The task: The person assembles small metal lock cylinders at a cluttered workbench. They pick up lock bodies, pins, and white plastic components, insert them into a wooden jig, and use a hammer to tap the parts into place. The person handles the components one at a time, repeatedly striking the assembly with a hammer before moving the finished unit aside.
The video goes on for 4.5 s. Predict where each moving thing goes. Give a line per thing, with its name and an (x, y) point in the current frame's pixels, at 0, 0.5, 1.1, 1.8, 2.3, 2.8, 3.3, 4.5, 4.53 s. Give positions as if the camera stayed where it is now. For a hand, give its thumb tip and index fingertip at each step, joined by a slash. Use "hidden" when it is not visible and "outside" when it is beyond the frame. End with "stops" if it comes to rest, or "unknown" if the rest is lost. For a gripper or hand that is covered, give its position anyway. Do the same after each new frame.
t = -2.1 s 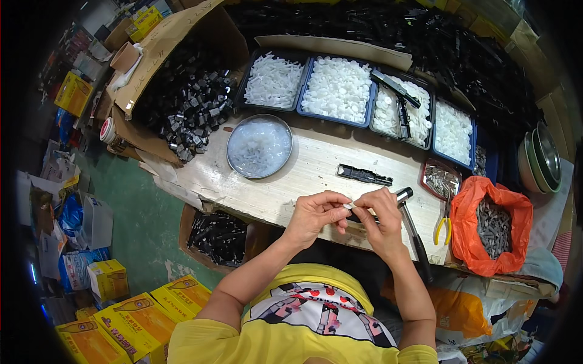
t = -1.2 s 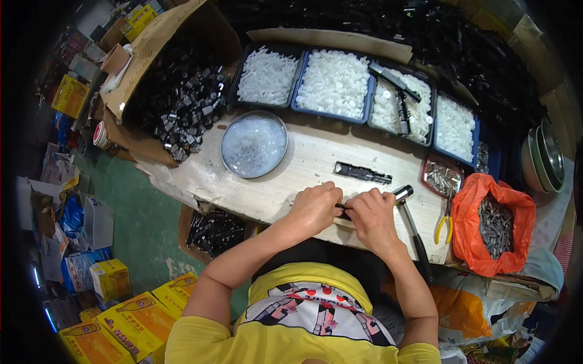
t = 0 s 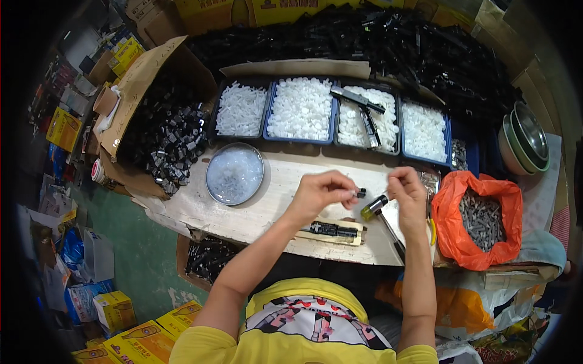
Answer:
small white plastic wheel: (353, 193) (341, 219) (337, 221) (330, 223) hidden hidden hidden hidden hidden
left hand: (349, 191)/(353, 187) (334, 226)/(336, 221) (332, 231)/(333, 227) (323, 232)/(324, 227) (320, 235)/(321, 221) (326, 229)/(326, 219) (412, 140)/(412, 134) (342, 220)/(346, 211) (340, 223)/(343, 213)
right hand: (390, 180)/(390, 177) (340, 204)/(341, 204) (336, 207)/(336, 209) (335, 220)/(335, 218) (333, 234)/(331, 230) (377, 212)/(378, 203) (410, 187)/(408, 183) (368, 214)/(360, 210) (364, 215)/(355, 211)

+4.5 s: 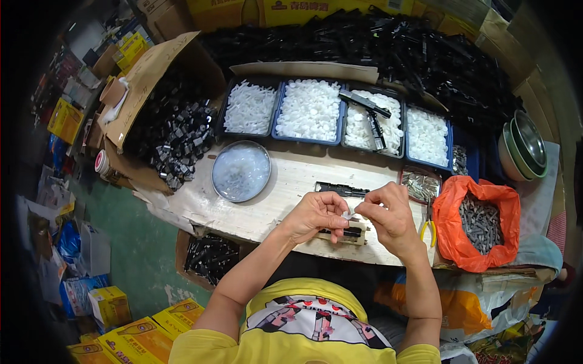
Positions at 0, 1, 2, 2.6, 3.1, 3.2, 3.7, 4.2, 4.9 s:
small white plastic pinion: (347, 215) (333, 220) hidden hidden hidden hidden hidden hidden hidden
left hand: (345, 221)/(347, 212) (331, 226)/(330, 219) (326, 232)/(324, 230) (331, 233)/(331, 223) (304, 179)/(303, 169) (268, 124)/(266, 114) (272, 102)/(266, 100) (252, 88)/(250, 91) (258, 93)/(256, 92)
right hand: (369, 214)/(361, 210) (340, 227)/(339, 221) (339, 234)/(340, 232) (381, 226)/(380, 223) (465, 233)/(473, 221) (463, 232)/(470, 221) (469, 232)/(476, 225) (471, 233)/(476, 226) (478, 226)/(479, 227)

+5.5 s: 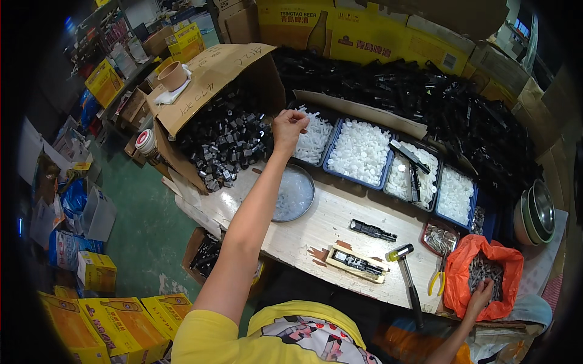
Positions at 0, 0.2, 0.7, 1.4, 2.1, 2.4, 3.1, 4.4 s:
small white plastic pegs: (303, 116) (300, 120) (297, 117) (314, 135) (331, 207) (332, 204) (324, 199) (324, 199)
left hand: (311, 119)/(308, 118) (309, 123)/(305, 121) (301, 119)/(297, 118) (314, 141)/(319, 131) (332, 209)/(330, 209) (333, 200)/(330, 197) (311, 252)/(313, 242) (262, 202)/(263, 200)
right hand: (481, 284)/(484, 281) (483, 283)/(488, 278) (480, 283)/(486, 276) (478, 281)/(484, 275) (477, 281)/(483, 275) (477, 280)/(483, 273) (479, 277)/(485, 271) (469, 267)/(475, 260)

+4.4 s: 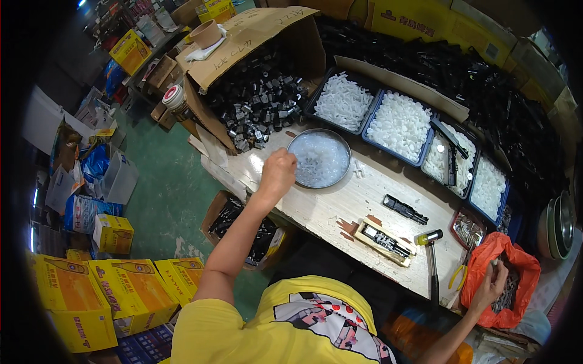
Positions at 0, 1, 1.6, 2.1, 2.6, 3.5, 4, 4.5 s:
black plastic lock cover: (404, 209) (404, 209) (404, 209) (404, 209) (404, 209) (404, 209) (420, 207) (379, 234)
grey slider bar: (495, 263) (388, 233) (402, 247) (400, 247) (399, 247) (397, 248) (397, 248) hidden
left hand: (293, 166)/(295, 164) (370, 216)/(373, 215) (380, 243)/(387, 229) (381, 247)/(388, 234) (383, 246)/(388, 237) (380, 246)/(380, 245) (375, 243)/(382, 233) (352, 233)/(357, 220)
right hand: (490, 266)/(497, 261) (389, 242)/(398, 242) (408, 259)/(415, 251) (404, 257)/(410, 248) (401, 257)/(407, 248) (411, 254)/(405, 247) (418, 215)/(422, 201) (377, 245)/(383, 229)

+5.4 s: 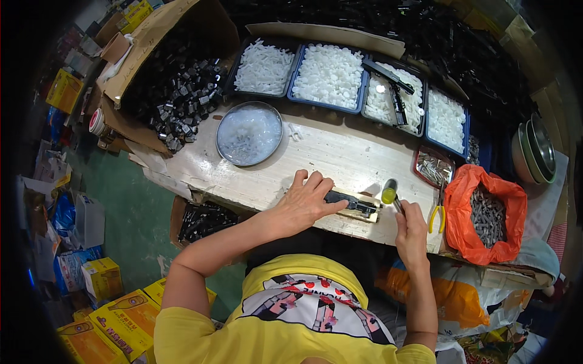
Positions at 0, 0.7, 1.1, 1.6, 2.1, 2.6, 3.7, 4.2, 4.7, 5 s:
hammer with yellow tip and black handle: (401, 209) (384, 225) (376, 196) (395, 203) (405, 215) stops
yellow-handled pliers: (437, 212) (437, 212) (437, 212) (437, 212) (438, 207) (369, 219) (340, 229) hidden hidden hidden
black plastic lock body: (351, 206) (351, 206) (351, 206) (351, 206) (335, 181) (325, 198) hidden hidden hidden hidden
black plastic lock cover: (350, 202) (350, 203) (343, 199) (346, 201) (334, 182) (326, 195) hidden hidden hidden hidden
black plastic lock body: (389, 76) (389, 76) (389, 76) (389, 76) (389, 76) (389, 76) (389, 76) (389, 76) (389, 71) (380, 89)
small shiny metal end piece: hidden hidden hidden hidden hidden hidden hidden (190, 130) (177, 136) (246, 167)
left hand: (316, 206)/(343, 203) (319, 204)/(340, 196) (320, 202)/(328, 170) (320, 212)/(323, 176) (332, 179)/(337, 155) (330, 201)/(335, 188) (274, 230)/(279, 225) (197, 135)/(185, 133) (175, 136)/(179, 130) (241, 165)/(249, 158)
right hand: (398, 215)/(401, 203) (376, 222)/(381, 220) (358, 193)/(365, 194) (376, 187)/(381, 189) (433, 212)/(440, 213) (364, 225)/(371, 220) (347, 231)/(352, 220) (437, 202)/(446, 203) (387, 81)/(386, 68) (381, 102)/(379, 86)

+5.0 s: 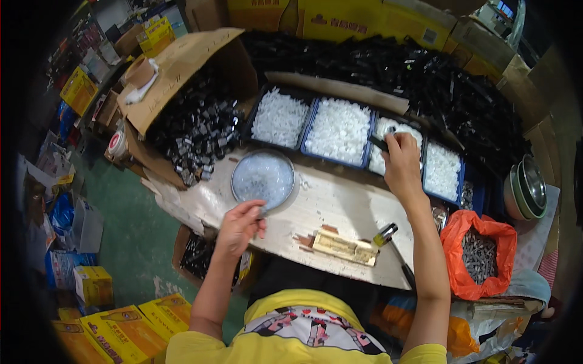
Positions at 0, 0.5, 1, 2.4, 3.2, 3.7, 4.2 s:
black plastic lock body: (386, 147) (345, 243) (343, 246) stops
small shiny metal end piece: (261, 210) (312, 233) (329, 241) stops
small white plastic gear: hidden hidden hidden (337, 147) (347, 238) (340, 238) hidden
left hand: (256, 208)/(263, 201) (305, 229)/(310, 226) (329, 234)/(326, 233) (337, 154)/(339, 149) (346, 239)/(349, 222) (336, 243)/(341, 230) (334, 244)/(335, 236)
right hand: (387, 157)/(386, 143) (335, 255)/(330, 239) (349, 247)/(350, 236) (428, 209)/(428, 205) (352, 235)/(352, 230) (349, 242)/(351, 239) (354, 242)/(354, 237)

